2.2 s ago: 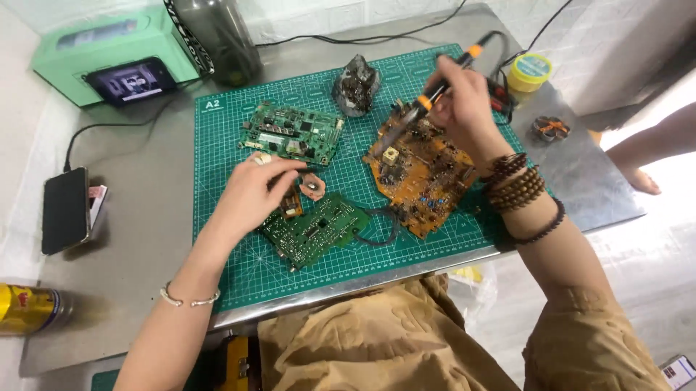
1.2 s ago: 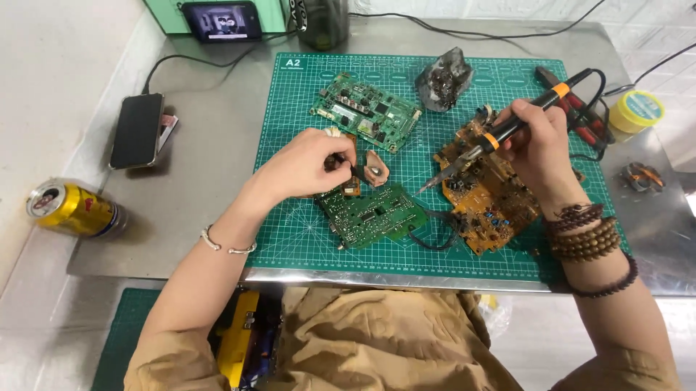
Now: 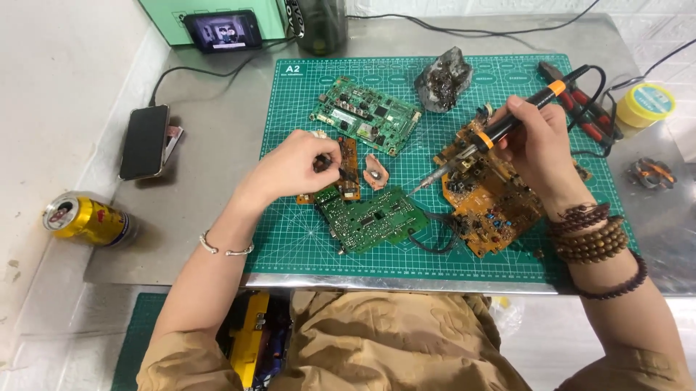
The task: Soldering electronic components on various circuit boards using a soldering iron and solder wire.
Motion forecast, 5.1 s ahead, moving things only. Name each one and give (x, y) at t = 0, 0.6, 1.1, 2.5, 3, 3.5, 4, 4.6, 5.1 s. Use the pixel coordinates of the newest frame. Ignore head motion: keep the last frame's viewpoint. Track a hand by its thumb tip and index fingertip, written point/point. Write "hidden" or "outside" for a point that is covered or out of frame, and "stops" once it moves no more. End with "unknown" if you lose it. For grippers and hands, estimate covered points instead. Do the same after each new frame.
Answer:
black and orange soldering iron: (493, 133) (492, 134) (494, 136) (499, 132) (500, 134) (511, 128) (511, 125) (500, 130) (499, 129)
black tweezers: (337, 169) (338, 174) (341, 171) (350, 178) (351, 178) (349, 175) stops
right hand: (507, 98)/(490, 129) (504, 98)/(490, 129) (510, 97)/(493, 129) (517, 92)/(500, 124) (517, 94)/(502, 128) (529, 87)/(512, 115) (533, 84)/(512, 114) (518, 91)/(499, 121) (522, 90)/(503, 121)

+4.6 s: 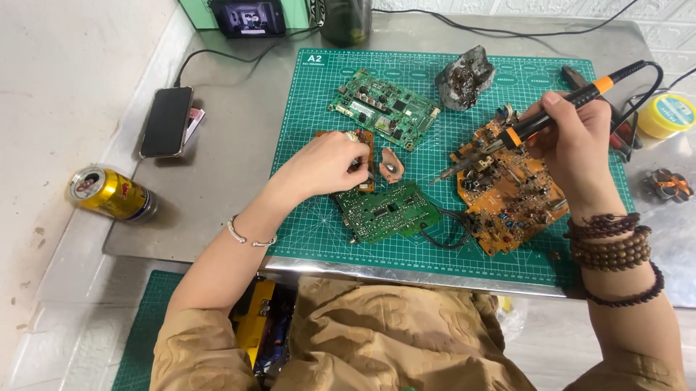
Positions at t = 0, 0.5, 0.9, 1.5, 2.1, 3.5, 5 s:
black and orange soldering iron: (523, 130) (522, 130) (519, 131) (508, 137) (501, 139) (503, 159) (491, 159)
black tweezers: (363, 169) (363, 169) (364, 169) (362, 168) (363, 169) (382, 214) (386, 204)
dark green circuit board with black cable: (386, 211) (386, 211) (386, 211) (386, 211) (386, 211) (394, 241) (389, 247)
left hand: (362, 165)/(352, 177) (366, 165)/(353, 178) (363, 166)/(351, 178) (364, 164)/(355, 177) (368, 168)/(357, 181) (395, 233)/(391, 222) (402, 215)/(405, 213)
right hand: (545, 93)/(522, 122) (548, 91)/(526, 122) (545, 93)/(523, 124) (528, 101)/(509, 129) (521, 105)/(499, 131) (512, 121)/(502, 145) (493, 122)/(486, 143)

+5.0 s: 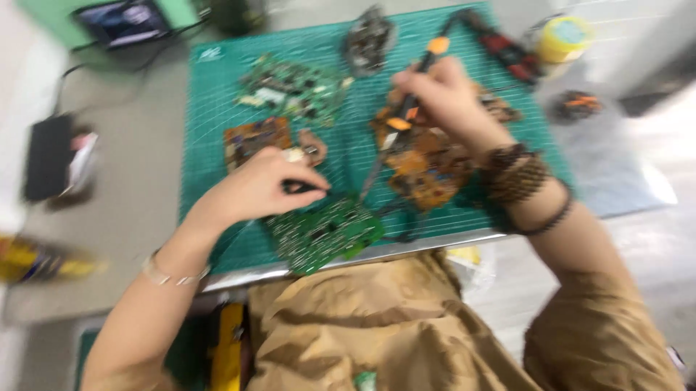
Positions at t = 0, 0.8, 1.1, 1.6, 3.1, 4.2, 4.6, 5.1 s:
black tweezers: (307, 188) (306, 186) (309, 187) (302, 188) (300, 182) (285, 182) stops
left hand: (325, 196)/(330, 193) (320, 199)/(328, 193) (324, 198)/(330, 194) (319, 194)/(326, 193) (308, 193)/(316, 187) (296, 189)/(303, 187) stops
right hand: (393, 77)/(394, 100) (385, 83)/(395, 110) (386, 82)/(397, 111) (386, 86)/(397, 111) (392, 78)/(414, 105) (397, 80)/(418, 105) stops

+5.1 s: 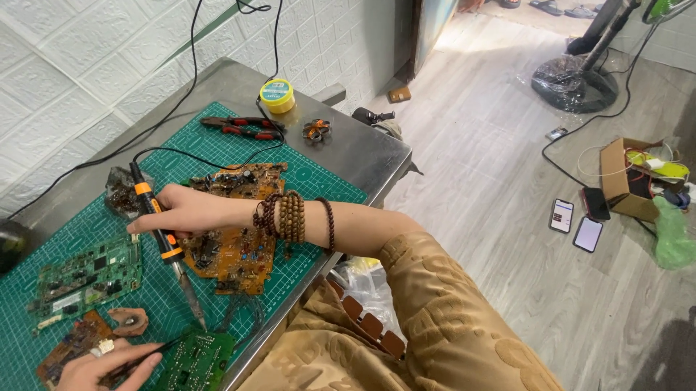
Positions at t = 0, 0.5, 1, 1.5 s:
black and orange soldering iron: (164, 239) (166, 243) (164, 239) (159, 183)
right hand: (128, 230)/(172, 228) (128, 232)/(176, 232) (127, 228)/(168, 236) (142, 151)/(158, 177)

